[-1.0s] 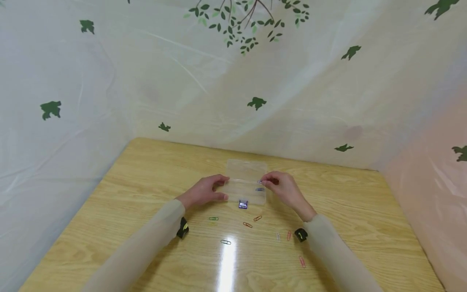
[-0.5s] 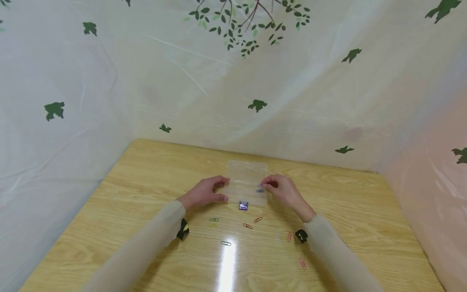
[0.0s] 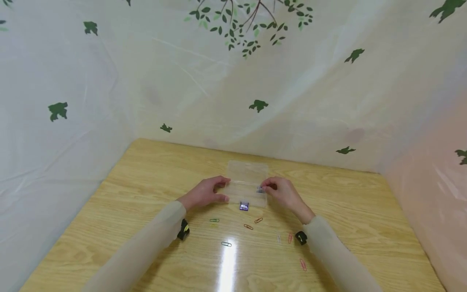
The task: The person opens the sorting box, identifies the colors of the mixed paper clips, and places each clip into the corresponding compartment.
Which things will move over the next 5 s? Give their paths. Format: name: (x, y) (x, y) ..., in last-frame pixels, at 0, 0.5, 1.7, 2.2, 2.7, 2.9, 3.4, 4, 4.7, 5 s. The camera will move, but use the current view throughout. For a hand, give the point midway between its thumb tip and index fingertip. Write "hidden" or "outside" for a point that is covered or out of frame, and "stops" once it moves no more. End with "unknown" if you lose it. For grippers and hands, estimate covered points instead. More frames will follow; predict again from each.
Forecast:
green paper clip: (227, 244) (227, 244) (227, 244) (227, 244) (227, 244) (227, 244) (227, 243) (226, 247) (232, 235) (237, 223)
right hand: (264, 187) (264, 186) (256, 201) (233, 221) (224, 235) (225, 239) (225, 244) (228, 247) (232, 230) (238, 225)

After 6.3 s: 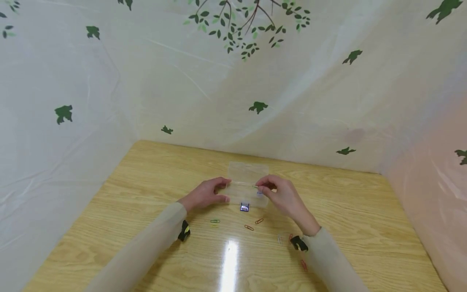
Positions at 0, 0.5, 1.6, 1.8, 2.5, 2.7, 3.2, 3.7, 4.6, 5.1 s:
right hand: (259, 188) (258, 182) (254, 185) (253, 185) (254, 185) (256, 185) (259, 195) (258, 209) (258, 220) (259, 222)

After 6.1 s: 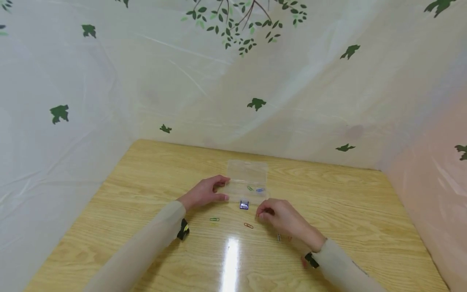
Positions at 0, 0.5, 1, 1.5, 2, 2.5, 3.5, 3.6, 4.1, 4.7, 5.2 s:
red paper clip: (258, 217) (258, 206) (257, 196) (251, 188) (248, 184) (248, 181) (242, 180) (242, 180) (241, 182) stops
right hand: (260, 216) (260, 208) (258, 198) (252, 188) (250, 184) (249, 182) (243, 180) (243, 180) (241, 181) (241, 181) (243, 178)

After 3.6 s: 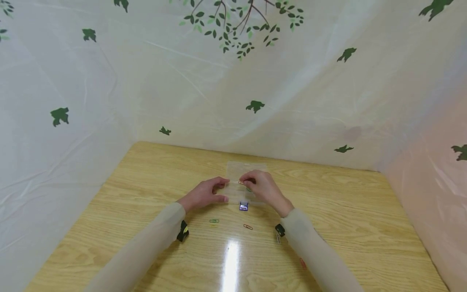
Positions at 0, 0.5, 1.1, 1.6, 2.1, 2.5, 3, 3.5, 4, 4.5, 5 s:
right hand: (242, 182) (241, 184) (241, 183) (242, 180) (249, 186) (255, 194) (267, 205) (280, 216) (288, 227) (286, 235) (287, 239)

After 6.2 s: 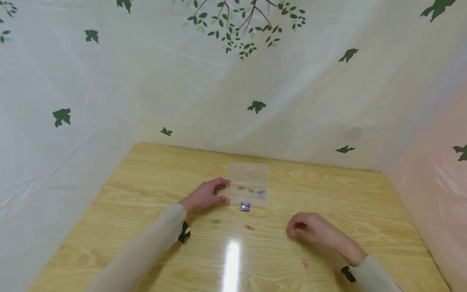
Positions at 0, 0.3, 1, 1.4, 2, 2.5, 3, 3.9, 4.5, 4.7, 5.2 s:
pink paper clip: (290, 235) (290, 225) (287, 213) (281, 206) (272, 193) (261, 184) (249, 178) (235, 179) (234, 182) stops
right hand: (290, 232) (291, 224) (288, 214) (283, 207) (275, 194) (263, 185) (250, 178) (237, 179) (236, 181) stops

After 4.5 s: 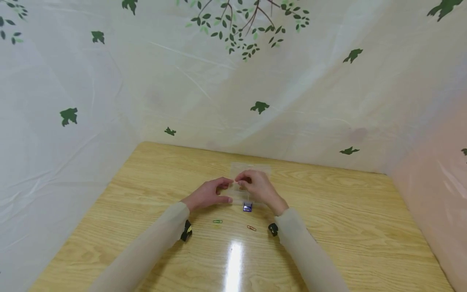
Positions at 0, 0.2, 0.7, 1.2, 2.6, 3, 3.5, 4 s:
right hand: (238, 182) (238, 182) (235, 183) (236, 183) (229, 209) (221, 223) (214, 230) (213, 233)

